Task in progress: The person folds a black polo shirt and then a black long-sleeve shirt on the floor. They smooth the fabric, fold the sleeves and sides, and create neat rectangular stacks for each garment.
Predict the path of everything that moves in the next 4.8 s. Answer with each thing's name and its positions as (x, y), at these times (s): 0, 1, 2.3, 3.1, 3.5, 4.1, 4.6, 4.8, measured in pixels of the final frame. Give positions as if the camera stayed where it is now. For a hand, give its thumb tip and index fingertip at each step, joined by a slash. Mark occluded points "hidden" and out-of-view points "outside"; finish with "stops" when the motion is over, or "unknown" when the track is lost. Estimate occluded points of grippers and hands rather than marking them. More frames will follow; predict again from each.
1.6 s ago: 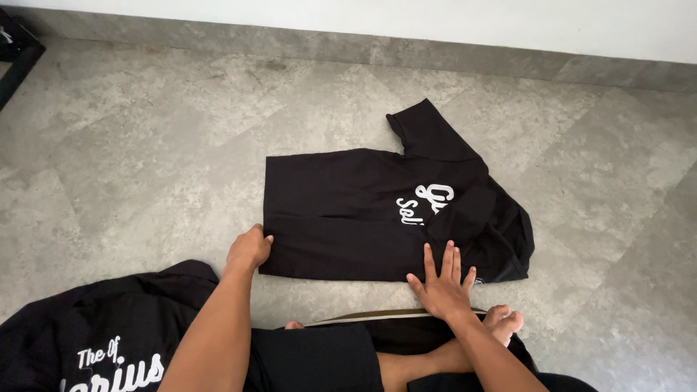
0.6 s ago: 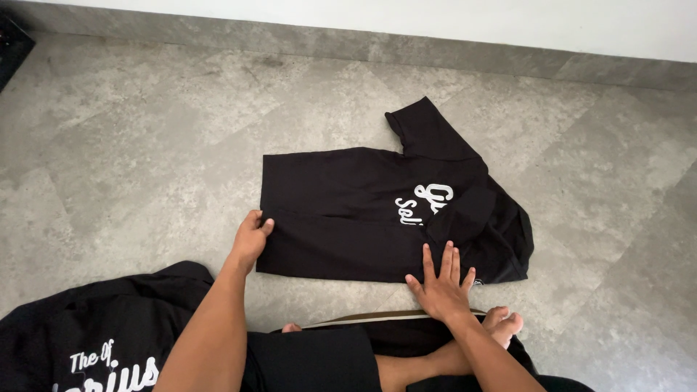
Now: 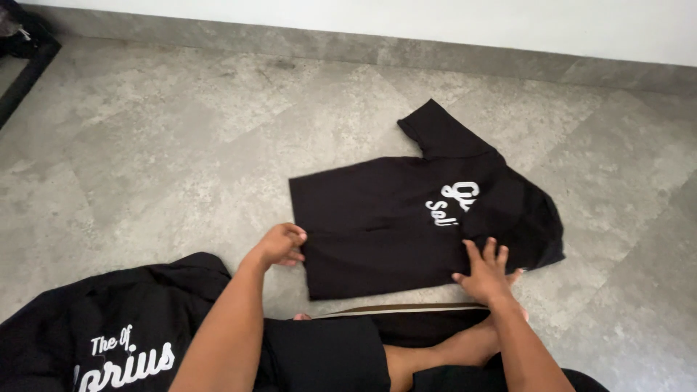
black polo shirt with white lettering: (425, 216) (425, 211) (425, 213) (414, 215) (410, 216) (396, 216) (399, 215) (397, 210)
left hand: (306, 238)/(304, 236) (304, 191)/(295, 190) (311, 223)/(284, 201) (294, 239)/(282, 227) (293, 241)/(271, 228) (276, 240)/(268, 223) (279, 224)/(274, 223) (280, 219)/(277, 218)
right hand: (455, 276)/(467, 240) (359, 314)/(346, 286) (381, 317)/(347, 288) (377, 319)/(374, 278) (418, 274)/(416, 259) (497, 256)/(518, 243) (487, 228)/(493, 226) (492, 227)/(495, 220)

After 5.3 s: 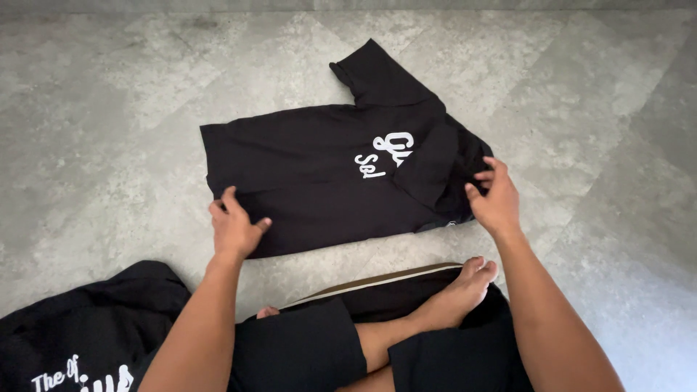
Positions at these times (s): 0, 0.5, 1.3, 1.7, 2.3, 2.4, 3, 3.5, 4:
black polo shirt with white lettering: (352, 171) (336, 183) (331, 186) (329, 187) (329, 185) (329, 184) stops
left hand: (267, 223)/(231, 191) (266, 255)/(218, 218) (349, 254)/(322, 217) (346, 242)/(330, 214) (372, 184)/(370, 183) (367, 185)/(369, 184) (365, 166)/(367, 169) (373, 162)/(372, 153) (364, 168)/(363, 164)
right hand: (468, 188)/(486, 161) (460, 234)/(466, 218) (454, 241)/(458, 236) (435, 226)/(442, 212) (447, 207)/(441, 212) (444, 207)/(441, 214) (450, 196)/(451, 192) (453, 190)/(451, 177) (455, 190)/(457, 184)

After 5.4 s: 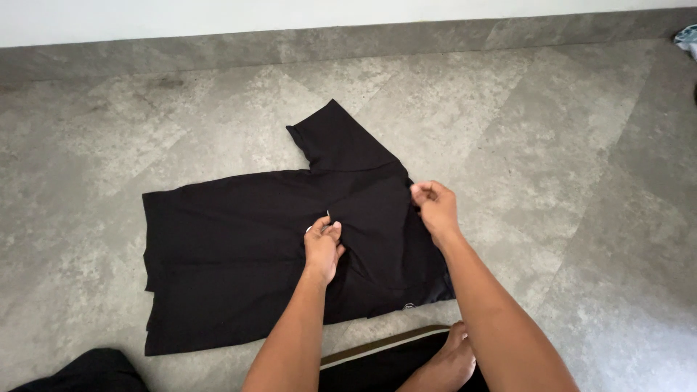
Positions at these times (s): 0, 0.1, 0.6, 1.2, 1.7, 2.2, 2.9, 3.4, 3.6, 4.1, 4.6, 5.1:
black polo shirt with white lettering: (298, 242) (300, 241) (300, 241) (300, 249) (284, 264) (284, 261) (285, 263) (287, 259) (287, 257) (288, 257) (286, 255) (294, 253)
left hand: (338, 225)/(338, 219) (337, 226)/(337, 220) (336, 224)/(337, 220) (313, 284)/(311, 266) (297, 296)/(293, 277) (293, 282)/(288, 278) (228, 299)/(230, 282) (160, 296)/(161, 286) (167, 287)/(165, 280) (195, 290)/(164, 261) (282, 322)/(261, 278) (262, 331)/(212, 290)
right hand: (412, 188)/(411, 188) (406, 195)/(408, 190) (430, 253)/(434, 227) (433, 288)/(435, 274) (422, 295)/(428, 282) (420, 277)/(422, 268) (425, 293)/(437, 291) (432, 294)/(444, 289) (432, 295)/(441, 291) (424, 287)/(434, 278) (420, 299)/(434, 284) (427, 312)/(439, 291)

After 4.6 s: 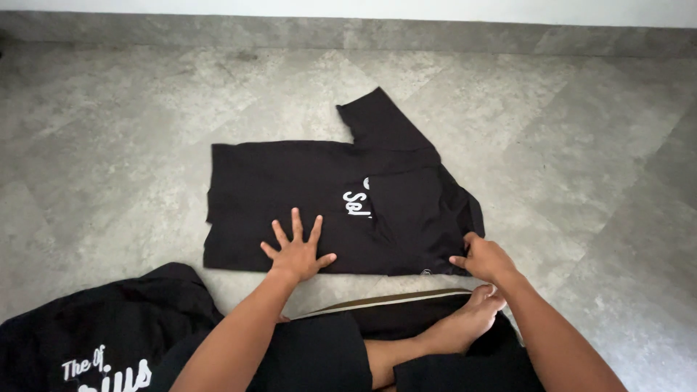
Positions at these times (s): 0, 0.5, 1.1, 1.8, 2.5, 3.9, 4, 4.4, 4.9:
black polo shirt with white lettering: (340, 205) (348, 204) (382, 196) (384, 195) (382, 197) (376, 206) stops
left hand: (333, 256)/(318, 220) (313, 264)/(275, 225) (302, 226)/(299, 213) (267, 217)/(254, 208) (255, 233)/(251, 238) (251, 245)/(243, 244) (249, 239)/(243, 240) (252, 223)/(250, 216) (268, 217)/(248, 201)
right hand: (452, 260)/(465, 250) (458, 269)/(470, 255) (485, 260)/(498, 262) (487, 261)/(498, 256) (482, 263)/(495, 261) stops

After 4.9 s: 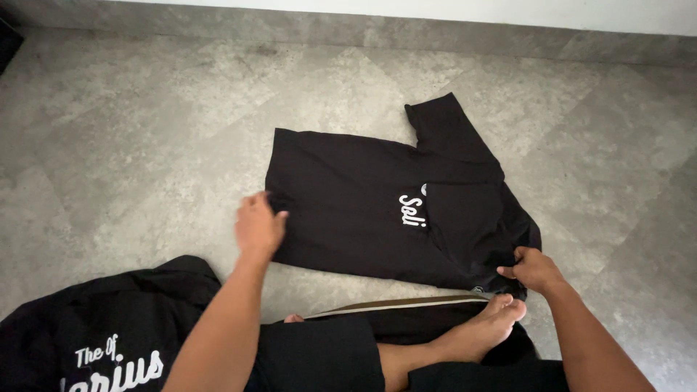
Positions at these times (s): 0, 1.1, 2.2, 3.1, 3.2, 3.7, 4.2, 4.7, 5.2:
black polo shirt with white lettering: (394, 207) (387, 207) (363, 204) (361, 200) stops
left hand: (284, 213)/(265, 196) (310, 246)/(286, 206) (366, 232)/(361, 215) (388, 214)/(390, 209) (387, 213)/(391, 209) (394, 204)/(395, 201) (398, 211)/(399, 197) (382, 191)/(402, 209) (405, 224)/(402, 206)
right hand: (500, 272)/(513, 271) (490, 268)/(505, 254) (458, 239)/(472, 235) (475, 219)/(467, 219) (468, 214)/(465, 213) (470, 209)/(465, 219) (473, 206)/(467, 201) (482, 196)/(478, 208) (469, 219)/(467, 206)

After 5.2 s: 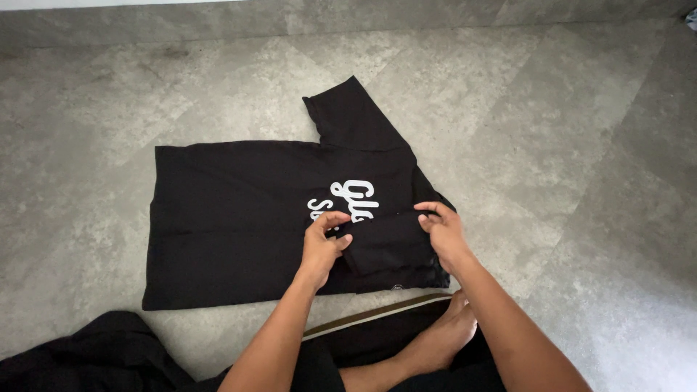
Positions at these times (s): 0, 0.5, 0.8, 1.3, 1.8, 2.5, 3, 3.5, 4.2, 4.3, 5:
black polo shirt with white lettering: (303, 215) (303, 215) (304, 216) (304, 218) (303, 220) (327, 222) (338, 235) (342, 234) stops
left hand: (351, 237)/(346, 217) (352, 240)/(345, 215) (360, 259)/(355, 214) (360, 262)/(344, 225) (379, 273)/(369, 237) (264, 287)/(252, 243) (238, 302)/(234, 257) (219, 263)/(207, 247) (224, 212)/(201, 197) (204, 200)/(192, 189) (181, 194)/(183, 187)
right hand: (418, 219)/(415, 205) (421, 217)/(423, 197) (426, 237)/(432, 195) (429, 252)/(445, 208) (375, 276)/(386, 238) (407, 275)/(429, 223) (444, 257)/(449, 235) (459, 238)/(462, 223) (473, 187)/(472, 185) (465, 178)/(467, 175) (442, 147)/(441, 143)

